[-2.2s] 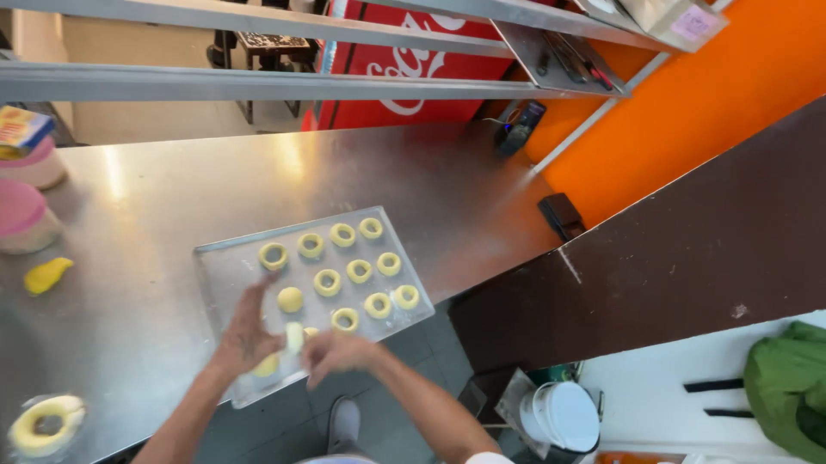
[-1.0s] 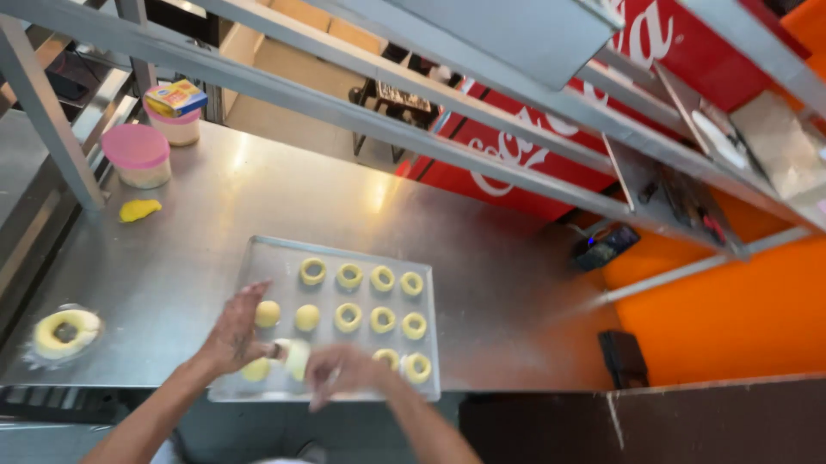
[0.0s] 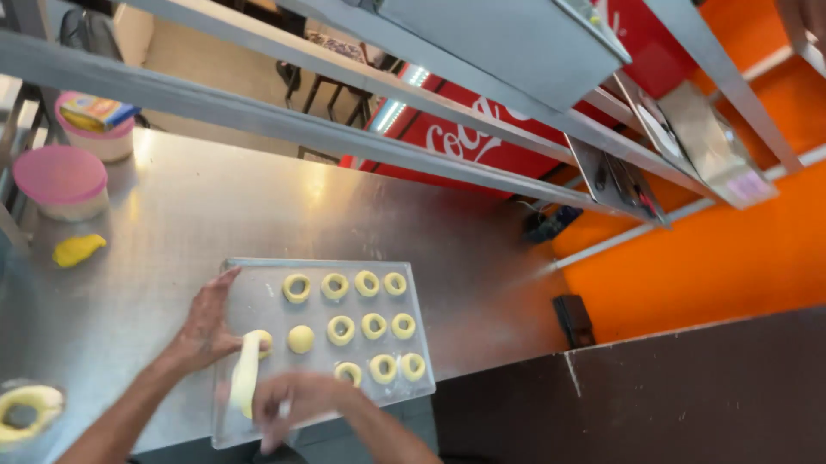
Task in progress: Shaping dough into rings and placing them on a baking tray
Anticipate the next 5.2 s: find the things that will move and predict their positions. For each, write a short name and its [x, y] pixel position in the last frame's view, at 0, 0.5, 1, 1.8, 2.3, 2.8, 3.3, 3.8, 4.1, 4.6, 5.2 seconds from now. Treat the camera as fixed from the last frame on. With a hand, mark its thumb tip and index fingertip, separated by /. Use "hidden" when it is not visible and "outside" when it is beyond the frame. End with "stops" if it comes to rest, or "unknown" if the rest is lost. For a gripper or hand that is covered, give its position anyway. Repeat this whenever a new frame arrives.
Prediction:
pale yellow dough piece: [245, 372] [271, 297] [265, 283] [269, 290] [246, 290] stops
pale yellow dough piece: [262, 342] [262, 342] [262, 342] [262, 342] [262, 342] [256, 345] [257, 347] [249, 346] [252, 347] [244, 346] [266, 333]
left hand: [264, 348]/[235, 269] [268, 297]/[271, 280] [247, 259]/[250, 243] [261, 293]/[250, 255] [201, 387]/[204, 364] [208, 405]/[211, 375] [212, 404]/[212, 375] [210, 403]/[205, 376] [214, 404]/[206, 377] [208, 401]/[197, 376] [271, 345]/[267, 331]
right hand: [271, 446]/[262, 426] [330, 342]/[332, 327] [386, 365]/[398, 346] [392, 342]/[393, 323] [263, 368]/[260, 341] [262, 361]/[258, 339] [276, 362]/[260, 344] [257, 378]/[251, 347] [263, 380]/[249, 347] [251, 355]/[253, 351] [282, 335]/[258, 325]

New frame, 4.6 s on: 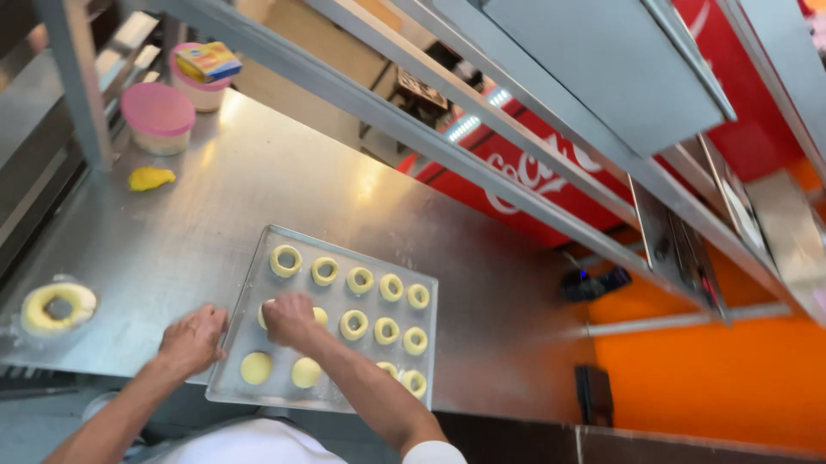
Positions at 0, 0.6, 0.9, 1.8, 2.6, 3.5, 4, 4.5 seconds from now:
pale yellow dough piece: [268, 314] [293, 307] [316, 324] [319, 313] [326, 363] [311, 373] [283, 376] [274, 371]
left hand: [223, 354]/[221, 327] [297, 317]/[297, 304] [308, 329]/[320, 308] [318, 310]/[317, 301] [319, 358]/[332, 350] [306, 370]/[309, 308] [277, 361]/[313, 306] [280, 350]/[278, 276]
right hand: [274, 324]/[276, 320] [309, 312]/[290, 296] [331, 337]/[326, 321] [337, 320]/[333, 314] [334, 370]/[323, 376] [332, 461]/[334, 441] [269, 441]/[283, 418] outside/[279, 452]

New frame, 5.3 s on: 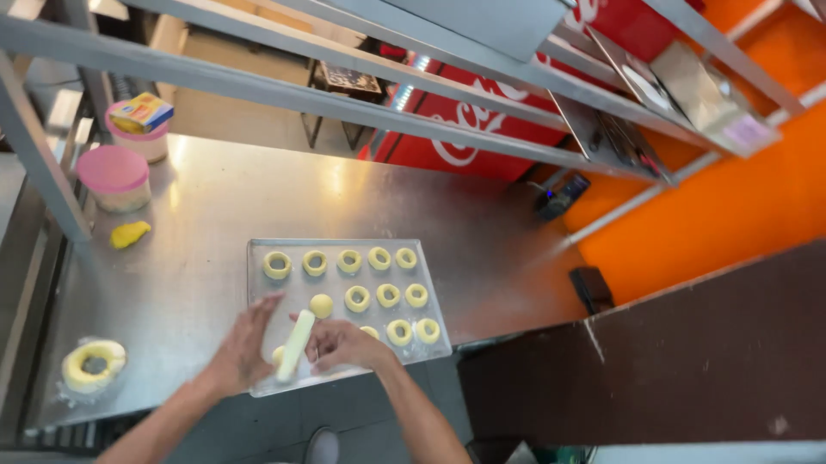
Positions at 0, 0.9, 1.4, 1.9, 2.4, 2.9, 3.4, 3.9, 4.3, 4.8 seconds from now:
pale yellow dough piece: [296, 344] [319, 339] [298, 319] [289, 308] [285, 314] stops
left hand: [293, 369]/[279, 298] [327, 314]/[290, 252] [293, 312]/[298, 295] [286, 294]/[291, 277] [277, 307]/[286, 282] [258, 330]/[250, 309] [250, 342]/[246, 318] [254, 342]/[248, 316] [256, 351]/[244, 318] [256, 350]/[243, 314]
right hand: [312, 372]/[295, 343] [350, 405]/[343, 397] [346, 348]/[345, 339] [399, 347]/[408, 335] [397, 323]/[397, 310] [348, 318]/[333, 303] [332, 319]/[321, 307] [340, 319]/[325, 312] [347, 317]/[324, 310] [316, 317]/[315, 313]

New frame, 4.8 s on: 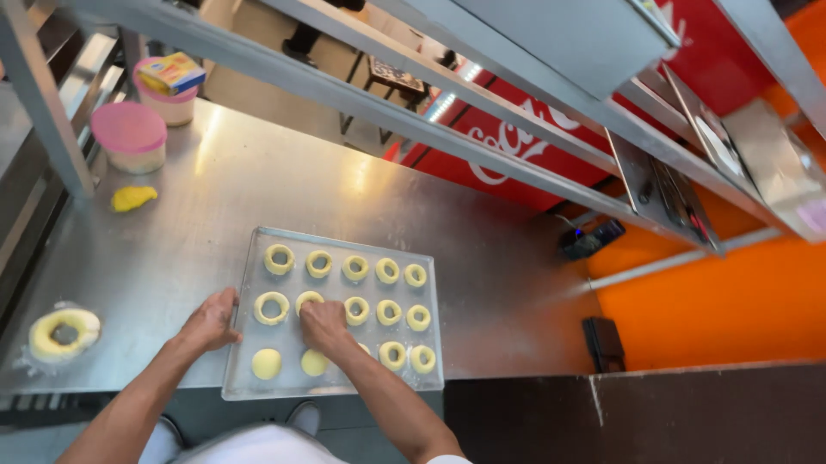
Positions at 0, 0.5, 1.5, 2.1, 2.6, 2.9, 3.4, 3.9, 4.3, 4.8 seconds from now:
pale yellow dough piece: [310, 304] [340, 337] [379, 353] [374, 352] [392, 339] [382, 341] [377, 348] [421, 363] [404, 371] [370, 373]
left hand: [240, 344]/[235, 303] [336, 345]/[341, 330] [369, 347]/[379, 338] [380, 348]/[392, 328] [386, 339]/[388, 326] [372, 337]/[389, 327] [369, 349]/[385, 338] [406, 363]/[410, 344] [403, 361]/[403, 358] [348, 319]/[349, 322]
right hand: [310, 323]/[310, 318] [350, 340]/[341, 325] [391, 365]/[377, 350] [390, 358]/[382, 340] [402, 353]/[395, 344] [394, 340]/[384, 338] [389, 347]/[383, 349] [441, 363]/[415, 352] [418, 369]/[412, 379] [388, 373]/[367, 361]

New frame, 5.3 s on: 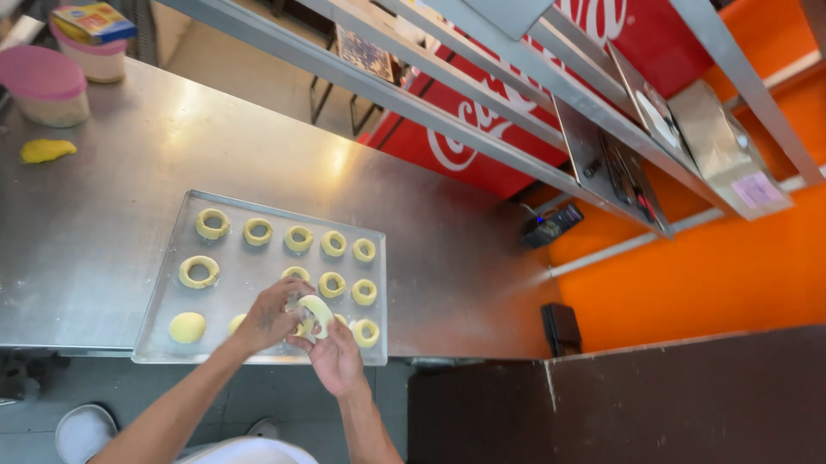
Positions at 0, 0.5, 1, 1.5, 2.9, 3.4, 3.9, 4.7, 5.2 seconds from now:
pale yellow dough piece: [314, 316] [301, 333] [277, 327] [253, 337] [215, 296] [230, 293] [262, 267] [248, 266] [246, 273]
left hand: [300, 311]/[317, 297] [312, 323]/[312, 278] [273, 352]/[283, 281] [262, 310]/[247, 242] [206, 283]/[214, 207] [241, 300]/[221, 231] [264, 263]/[283, 250] [234, 265]/[247, 245] [230, 278]/[234, 277]
right hand: [330, 320]/[319, 327] [296, 415]/[286, 373] [284, 355]/[271, 306] [264, 410]/[260, 399] [225, 349]/[224, 334] [255, 316]/[253, 306] [318, 333]/[337, 315] [344, 330]/[347, 312] [300, 341]/[304, 320]

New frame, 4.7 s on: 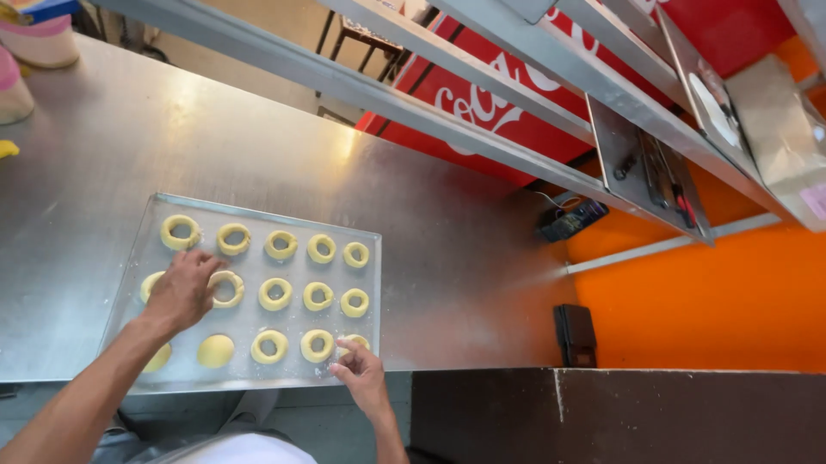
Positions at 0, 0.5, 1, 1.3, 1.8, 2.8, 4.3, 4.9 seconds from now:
pale yellow dough piece: [216, 351] [216, 351] [216, 351] [216, 351] [214, 357] [228, 340] [252, 348] [244, 372]
left hand: [208, 289]/[223, 264] [206, 302]/[211, 300] [106, 366]/[120, 339] [94, 388]/[108, 356] [89, 400]/[109, 361] [93, 375]/[108, 339] [236, 360]/[243, 342] [226, 382]/[245, 363]
right hand: [332, 366]/[335, 343] [278, 388]/[283, 359] [216, 394]/[215, 364] [217, 379]/[208, 348] [225, 383]/[210, 360] [231, 364]/[226, 364] [241, 378]/[240, 362] [210, 429]/[221, 394]

